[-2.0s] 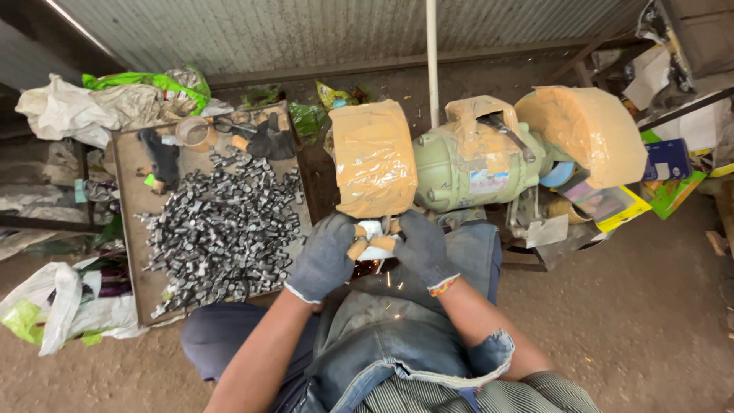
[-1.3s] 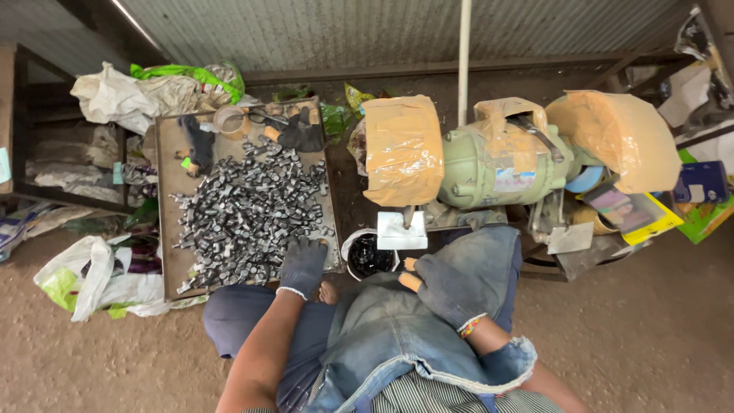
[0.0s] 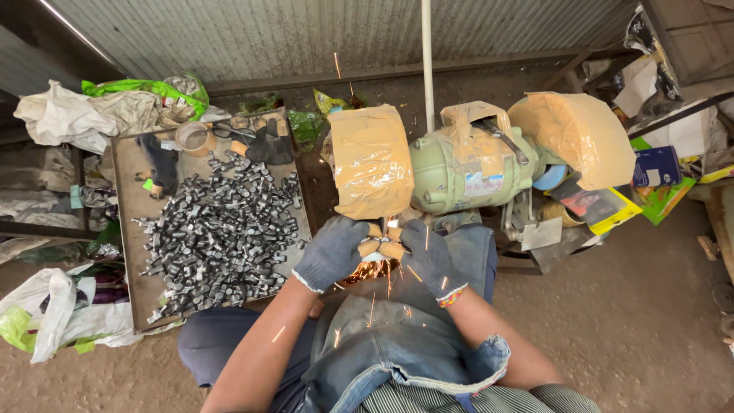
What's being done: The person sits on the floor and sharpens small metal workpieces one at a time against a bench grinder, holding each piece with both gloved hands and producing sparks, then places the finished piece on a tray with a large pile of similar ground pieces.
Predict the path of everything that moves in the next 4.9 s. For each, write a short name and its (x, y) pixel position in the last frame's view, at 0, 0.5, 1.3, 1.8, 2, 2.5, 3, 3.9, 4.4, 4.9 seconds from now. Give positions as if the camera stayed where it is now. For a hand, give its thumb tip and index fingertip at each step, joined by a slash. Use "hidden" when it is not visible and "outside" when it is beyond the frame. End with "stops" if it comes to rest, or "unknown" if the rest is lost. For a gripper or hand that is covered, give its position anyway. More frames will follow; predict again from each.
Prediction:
small metal workpiece: hidden hidden hidden (378, 278) (384, 242) (384, 238) (381, 237) hidden hidden hidden
left hand: (369, 247)/(370, 234) (360, 245)/(361, 235) (306, 251)/(313, 229) (369, 280)/(360, 249) (375, 247)/(366, 226) (372, 248)/(370, 236) (360, 248)/(357, 236) (295, 241)/(302, 226) (299, 241)/(302, 227) (294, 247)/(295, 232)
right hand: (385, 250)/(390, 231) (378, 249)/(386, 234) (383, 289)/(389, 277) (383, 289)/(380, 269) (386, 255)/(393, 240) (385, 249)/(384, 232) (372, 248)/(386, 235) (386, 285)/(393, 263) (384, 297)/(389, 274) (382, 298)/(385, 275)

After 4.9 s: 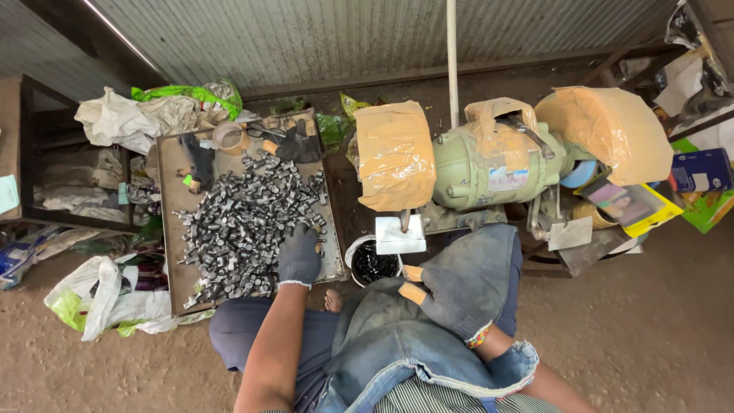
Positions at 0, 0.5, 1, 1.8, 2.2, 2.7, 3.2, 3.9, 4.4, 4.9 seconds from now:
small metal workpiece: hidden hidden (368, 301) (394, 257) (406, 238) (405, 232) (404, 231) (403, 262) hidden hidden
small metal workpiece: hidden hidden hidden (364, 306) hidden hidden hidden hidden hidden (405, 238)
left hand: (319, 240)/(320, 226) (299, 237)/(298, 223) (374, 312)/(377, 283) (345, 288)/(377, 277) (380, 250)/(373, 242) (391, 241)/(391, 228) (381, 248)/(393, 231) (381, 283)/(383, 264) (394, 312)/(392, 287) (397, 244)/(384, 230)
right hand: (403, 291)/(407, 269) (394, 290)/(397, 266) (382, 304)/(360, 278) (409, 267)/(411, 249) (410, 252)/(419, 234) (407, 243)/(415, 230) (412, 242)/(416, 231) (404, 271)/(410, 253) (388, 304)/(376, 282) (411, 252)/(418, 233)

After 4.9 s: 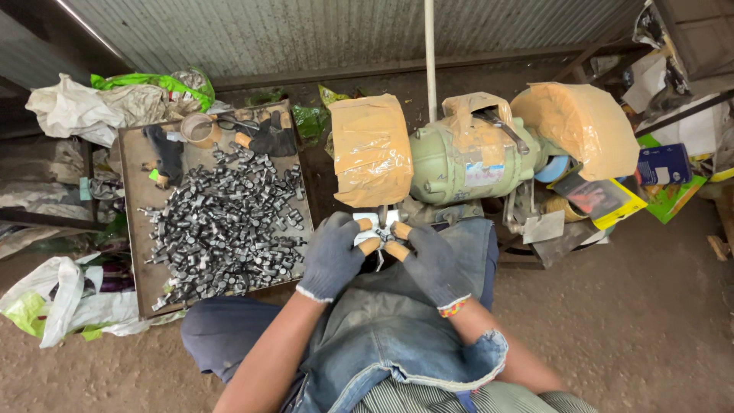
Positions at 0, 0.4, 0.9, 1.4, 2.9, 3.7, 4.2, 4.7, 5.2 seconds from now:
small metal workpiece: hidden hidden hidden hidden hidden hidden hidden (384, 243) (383, 228)
left hand: (375, 240)/(362, 226) (376, 234)/(371, 220) (365, 237)/(369, 223) (365, 254)/(358, 247) (364, 237)/(365, 224) (327, 262)/(328, 249) (312, 248)/(310, 235) (374, 253)/(371, 229) (374, 234)/(365, 225)
right hand: (390, 248)/(396, 229) (383, 238)/(391, 224) (378, 239)/(384, 223) (376, 249)/(386, 230) (382, 237)/(386, 224) (385, 274)/(395, 251) (382, 279)/(392, 255) (387, 254)/(398, 238) (382, 240)/(386, 223)

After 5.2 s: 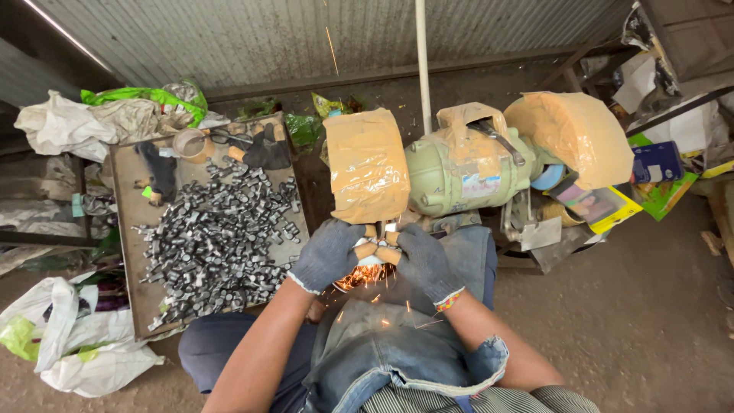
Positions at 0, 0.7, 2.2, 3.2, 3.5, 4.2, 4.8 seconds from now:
small metal workpiece: hidden hidden (383, 241) (368, 244) (375, 287) hidden hidden
left hand: (373, 248)/(363, 239) (360, 267)/(357, 252) (376, 247)/(369, 233) (359, 256)/(355, 244) (364, 296)/(359, 279) (315, 257)/(310, 241) (375, 246)/(368, 230)
right hand: (381, 253)/(384, 236) (374, 260)/(391, 247) (387, 254)/(392, 237) (371, 250)/(385, 235) (380, 293)/(386, 280) (376, 300)/(381, 274) (385, 253)/(389, 237)

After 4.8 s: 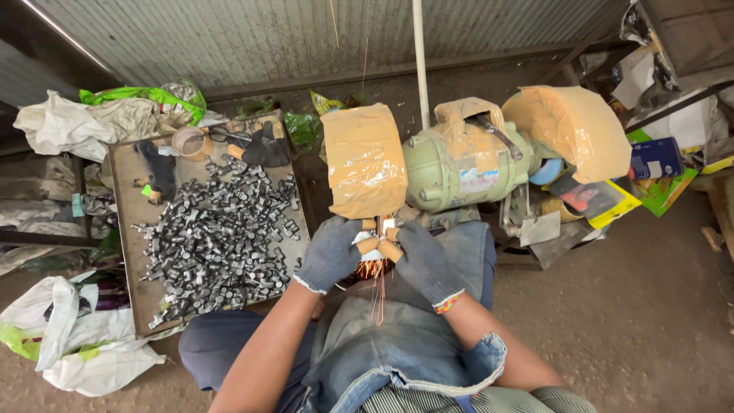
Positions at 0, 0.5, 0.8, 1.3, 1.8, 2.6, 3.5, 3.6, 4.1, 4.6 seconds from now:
small metal workpiece: (381, 236) (379, 237) (374, 239) (369, 279) hidden hidden hidden hidden hidden hidden
small metal workpiece: hidden hidden hidden hidden (366, 274) (381, 237) (380, 284) (373, 283) hidden hidden
left hand: (374, 242)/(366, 226) (362, 250)/(363, 237) (358, 246)/(356, 234) (353, 286)/(345, 269) (355, 275)/(348, 249) (364, 246)/(366, 234) (371, 287)/(366, 271) (356, 286)/(350, 271) (305, 260)/(300, 242) (370, 264)/(361, 238)
right hand: (384, 248)/(387, 233) (379, 248)/(381, 232) (374, 248)/(381, 233) (381, 289)/(384, 273) (376, 290)/(373, 272) (383, 249)/(384, 230) (383, 284)/(387, 263) (384, 291)/(386, 272) (376, 293)/(382, 278) (383, 262)/(384, 242)

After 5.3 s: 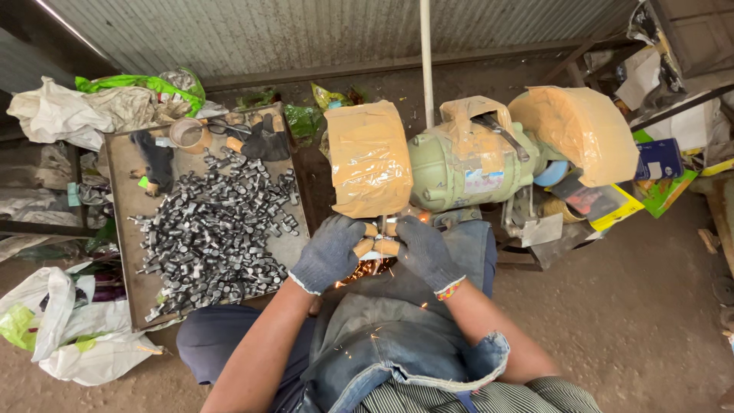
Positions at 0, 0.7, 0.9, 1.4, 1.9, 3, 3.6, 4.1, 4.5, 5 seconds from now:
small metal workpiece: (380, 235) (384, 275) hidden hidden hidden hidden hidden hidden hidden hidden
small metal workpiece: hidden hidden hidden hidden hidden hidden (374, 264) (384, 236) (381, 237) (370, 236)
left hand: (361, 244)/(364, 234) (366, 289)/(366, 271) (324, 287)/(329, 274) (273, 288)/(279, 275) (282, 261)/(251, 248) (250, 226)/(252, 221) (356, 259)/(346, 238) (378, 242)/(370, 227) (373, 246)/(368, 237) (358, 252)/(352, 247)
right hand: (384, 245)/(386, 229) (383, 282)/(391, 263) (384, 285)/(390, 270) (376, 289)/(384, 277) (376, 293)/(380, 277) (375, 291)/(379, 275) (382, 273)/(383, 255) (387, 249)/(393, 234) (383, 249)/(382, 230) (371, 246)/(391, 234)

